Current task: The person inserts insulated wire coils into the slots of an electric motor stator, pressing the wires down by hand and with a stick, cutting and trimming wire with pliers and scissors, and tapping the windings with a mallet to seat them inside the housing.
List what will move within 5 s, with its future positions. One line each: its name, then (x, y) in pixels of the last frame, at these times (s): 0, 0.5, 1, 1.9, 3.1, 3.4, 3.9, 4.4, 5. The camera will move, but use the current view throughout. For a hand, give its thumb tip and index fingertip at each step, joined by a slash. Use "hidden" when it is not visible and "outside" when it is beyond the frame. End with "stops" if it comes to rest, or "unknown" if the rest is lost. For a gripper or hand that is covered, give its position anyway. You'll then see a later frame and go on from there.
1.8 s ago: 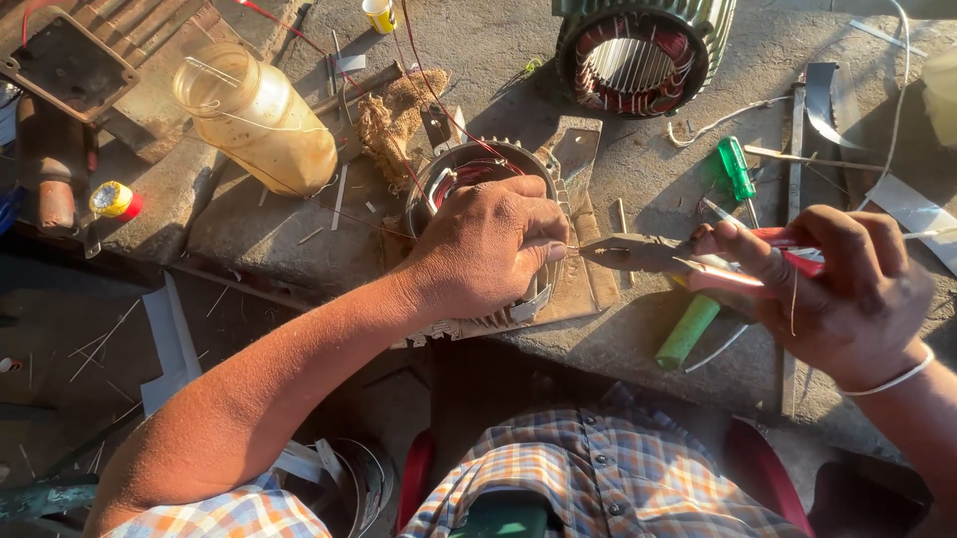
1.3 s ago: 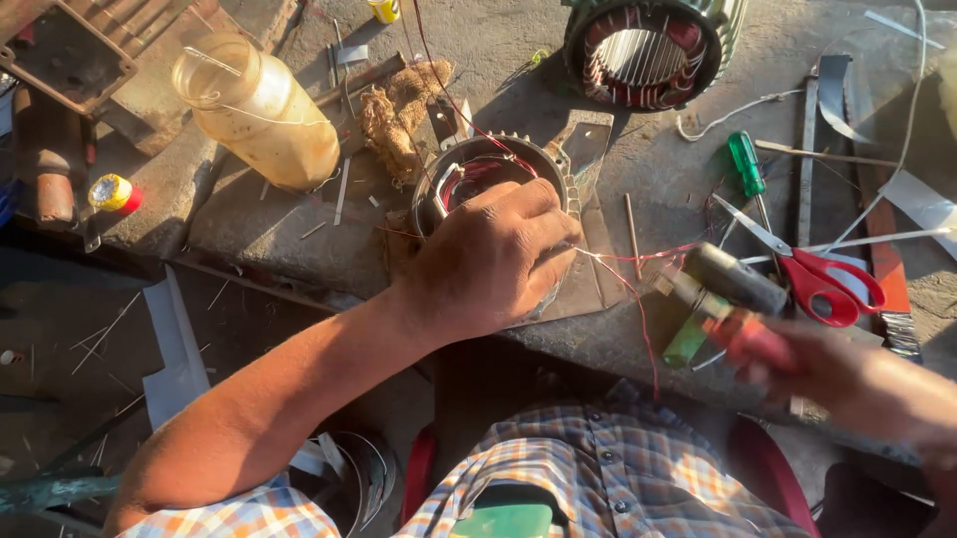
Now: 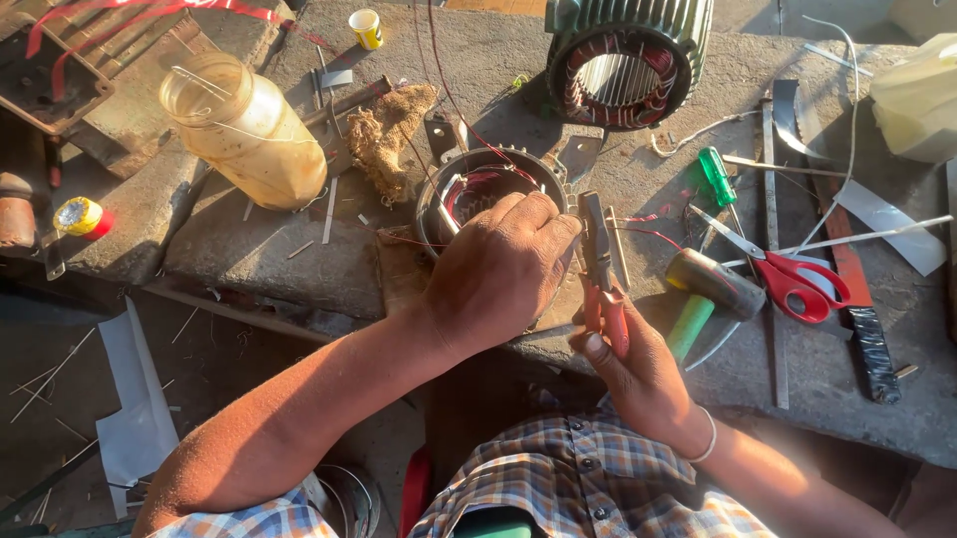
red-handled pliers: (603, 284) (601, 284) (618, 309) (686, 323) (846, 342) (752, 293) (695, 223) (685, 237) (689, 272)
grey finned stator with copper coils and leads: (490, 232) (490, 232) (490, 232) (490, 232) (490, 232) (524, 240) (505, 234) stops
thin copper wire offcut: (643, 224) (617, 203) (639, 226) (778, 267) (711, 176) (699, 159) stops
left hand: (534, 276)/(517, 287) (564, 252)/(569, 220) (565, 255)/(573, 221) (689, 310)/(668, 191) (849, 102)/(819, 96) (598, 214)/(604, 199) (577, 239)/(571, 231) (576, 238)/(565, 219) (577, 242)/(569, 229)
right hand: (586, 335)/(582, 295) (600, 338)/(580, 316) (614, 363)/(611, 305) (694, 361)/(709, 289) (842, 413)/(809, 364) (767, 353)/(753, 292) (739, 232)/(717, 187) (741, 263)/(684, 198) (748, 313)/(713, 284)

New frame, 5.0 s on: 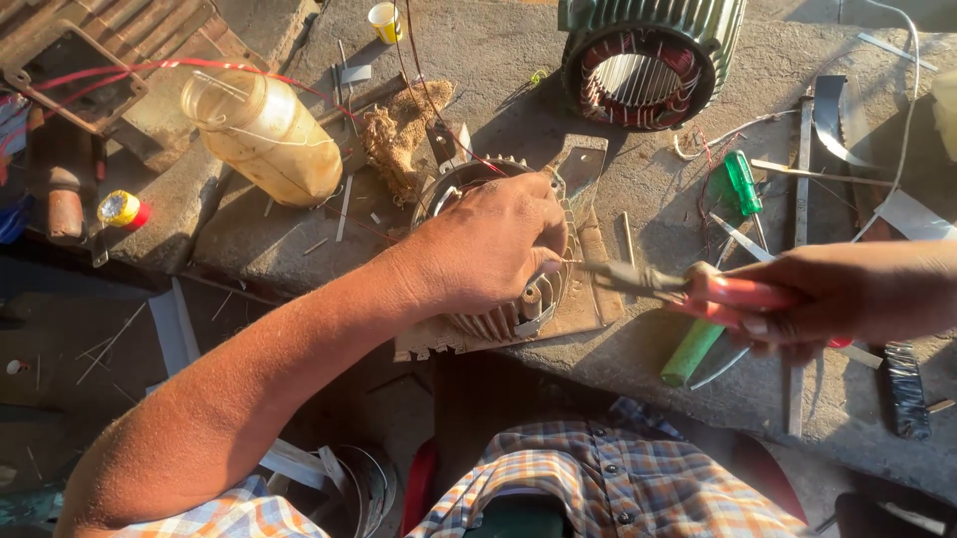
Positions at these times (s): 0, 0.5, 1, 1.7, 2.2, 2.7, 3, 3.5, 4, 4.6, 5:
red-handled pliers: (691, 291) (690, 271) (686, 270) (708, 279) (689, 314) (709, 308) (692, 306) (715, 299) (691, 293) (699, 282) (689, 293)
right hand: (750, 341)/(718, 305) (702, 292)/(713, 229) (729, 283)/(684, 231) (702, 296)/(722, 225) (728, 338)/(718, 316) (713, 309)/(728, 245) (726, 331)/(710, 304) (706, 306)/(736, 234) (721, 318)/(692, 261) (730, 303)/(738, 236) (730, 312)/(711, 258)

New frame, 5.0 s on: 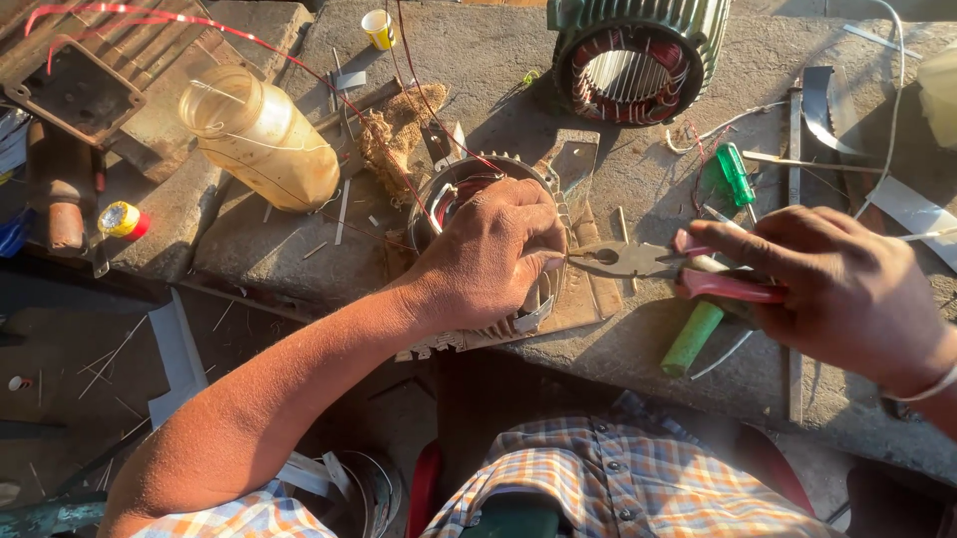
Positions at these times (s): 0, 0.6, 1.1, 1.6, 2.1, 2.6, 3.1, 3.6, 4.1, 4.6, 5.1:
red-handled pliers: (682, 265) (694, 258) (700, 307) (944, 361) (945, 334) stops
green-handled mallet: (700, 326) (700, 326) (700, 326) (730, 305) (678, 261) (633, 276) stops
red-handled scissors: (750, 240) (750, 240) (750, 240) (750, 240) (827, 275) (843, 273) (797, 341) (794, 326) (782, 260) (758, 271) (758, 271)
short white insulating sleeve: hidden hidden hidden hidden hidden (776, 232) (812, 240) (791, 263) (731, 315) (609, 312) (576, 252)
left hand: (559, 262)/(549, 253) (555, 263)/(552, 254) (555, 267)/(557, 252) (730, 386)/(732, 347) (704, 285)/(705, 270) (733, 220)/(737, 184) (783, 238)/(791, 223) (771, 268)/(778, 255) (714, 315)/(723, 302) (604, 324)/(604, 304) (560, 266)/(566, 241)
right hand: (726, 296)/(705, 243) (708, 295)/(736, 220) (764, 325)/(713, 310) (909, 403)/(937, 355) (870, 327)/(894, 296) (863, 320)/(869, 305) (791, 400)/(758, 366) (786, 374)/(748, 365) (768, 337)/(776, 296) (639, 311)/(623, 302) (591, 248)/(591, 249)

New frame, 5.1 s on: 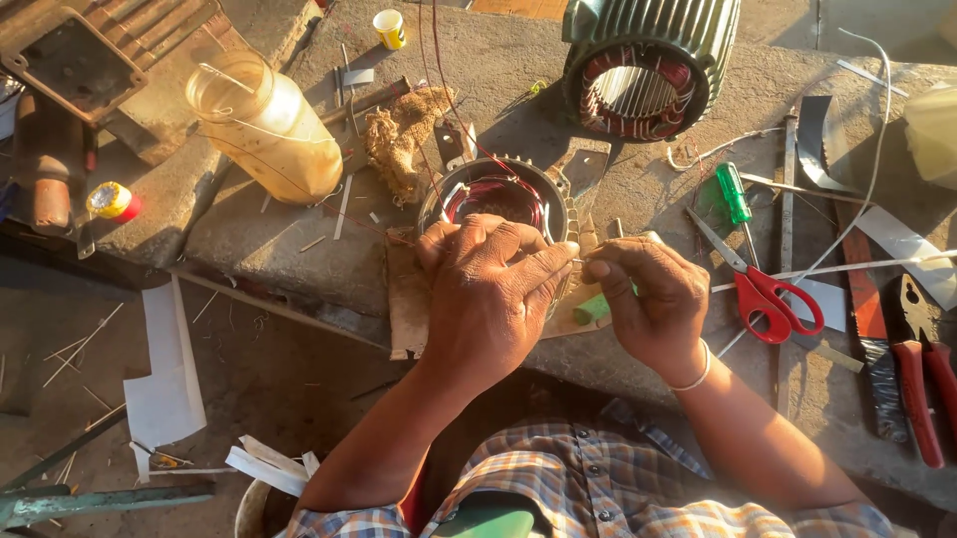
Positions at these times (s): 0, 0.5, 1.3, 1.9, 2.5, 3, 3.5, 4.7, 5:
short white insulating sleeve: (580, 262) (578, 255) (576, 240) (540, 249) (558, 253) (550, 243) (528, 241) (511, 237) (524, 230)
left hand: (567, 274)/(574, 250) (565, 275)/(572, 253) (555, 264)/(562, 236) (544, 264)/(560, 231) (548, 266)/(546, 252) (536, 265)/(528, 251) (521, 256)/(517, 248) (509, 255)/(507, 236) (520, 246)/(519, 230)
right hand: (596, 258)/(595, 260) (594, 264)/(588, 258) (583, 271)/(594, 242) (560, 252)/(570, 250) (569, 275)/(573, 262) (575, 228)/(537, 222) (556, 251)/(532, 236) (537, 235)/(536, 219) (543, 234)/(536, 218)

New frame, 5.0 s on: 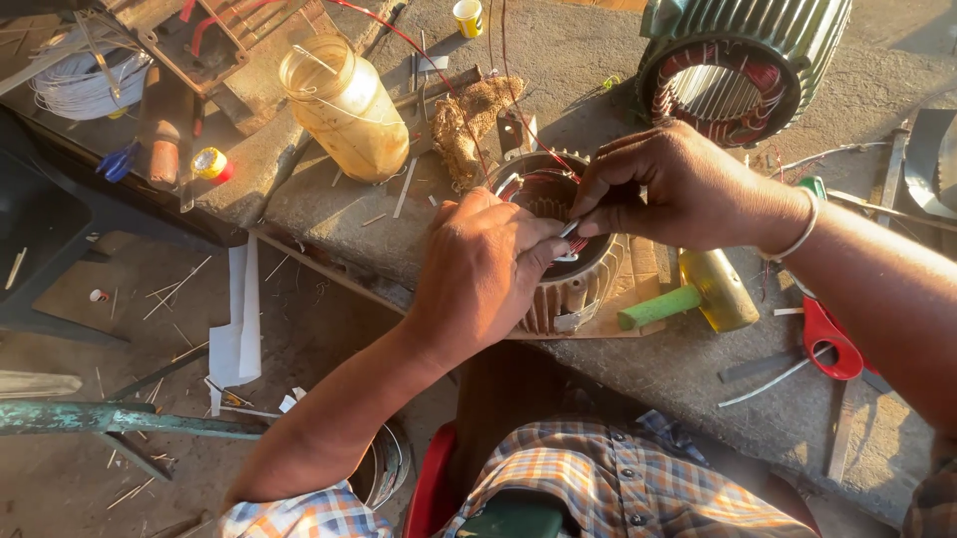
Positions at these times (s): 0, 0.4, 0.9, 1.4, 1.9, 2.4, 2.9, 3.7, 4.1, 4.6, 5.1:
short white insulating sleeve: (567, 230) (576, 229) (567, 228) (582, 216) (582, 224) (581, 232) (581, 232) (563, 249) (551, 260) (542, 260) (538, 260)
left hand: (558, 246)/(559, 230) (574, 236)/(579, 225) (562, 243)/(568, 224) (587, 227)/(589, 214) (594, 213)/(585, 221) (493, 212)/(522, 198) (531, 156)/(521, 166) (516, 250)/(524, 240) (503, 259)/(515, 247) (496, 265)/(484, 263) (484, 259)/(480, 250)
right hand: (584, 237)/(580, 220) (594, 231)/(591, 216) (593, 226)/(605, 208) (609, 210)/(608, 199) (616, 204)/(621, 190) (664, 186)/(656, 172) (650, 188)/(641, 178) (587, 240)/(580, 231) (575, 268)/(568, 249) (574, 266)/(562, 251) (568, 280)/(548, 251)

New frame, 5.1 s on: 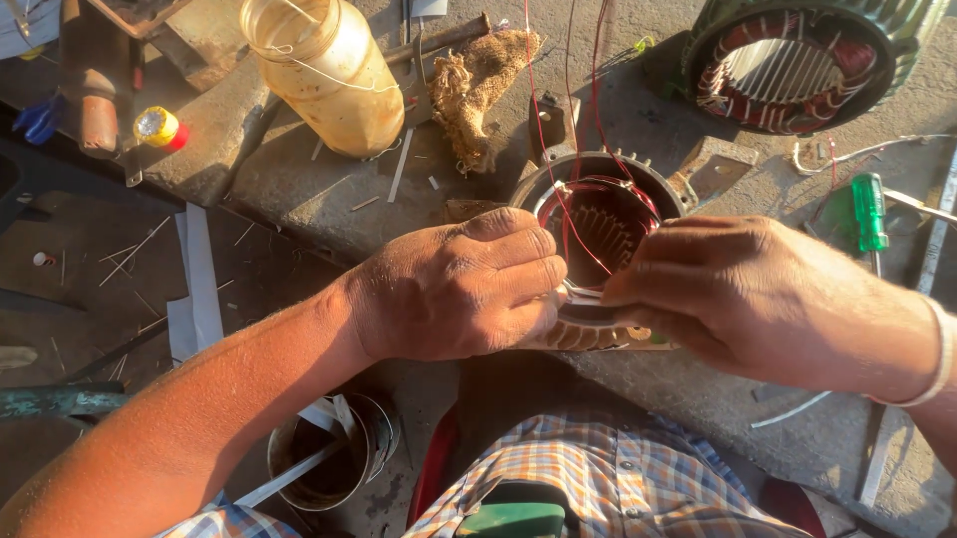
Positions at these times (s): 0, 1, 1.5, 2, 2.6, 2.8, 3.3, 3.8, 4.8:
left hand: (536, 313)/(532, 301) (557, 287)/(533, 255) (296, 12)/(316, 18) (193, 23)/(194, 3) (524, 222)/(517, 184) (548, 225)/(550, 184) (586, 296)/(606, 272) (60, 104)/(71, 84) unknown
right hand: (636, 336)/(612, 299) (683, 187)/(677, 150) (604, 191)/(603, 176) (733, 122)/(728, 68) (670, 348)/(616, 250) (689, 341)/(640, 254) (678, 350)/(646, 258) (678, 343)/(651, 259) (671, 344)/(643, 254)

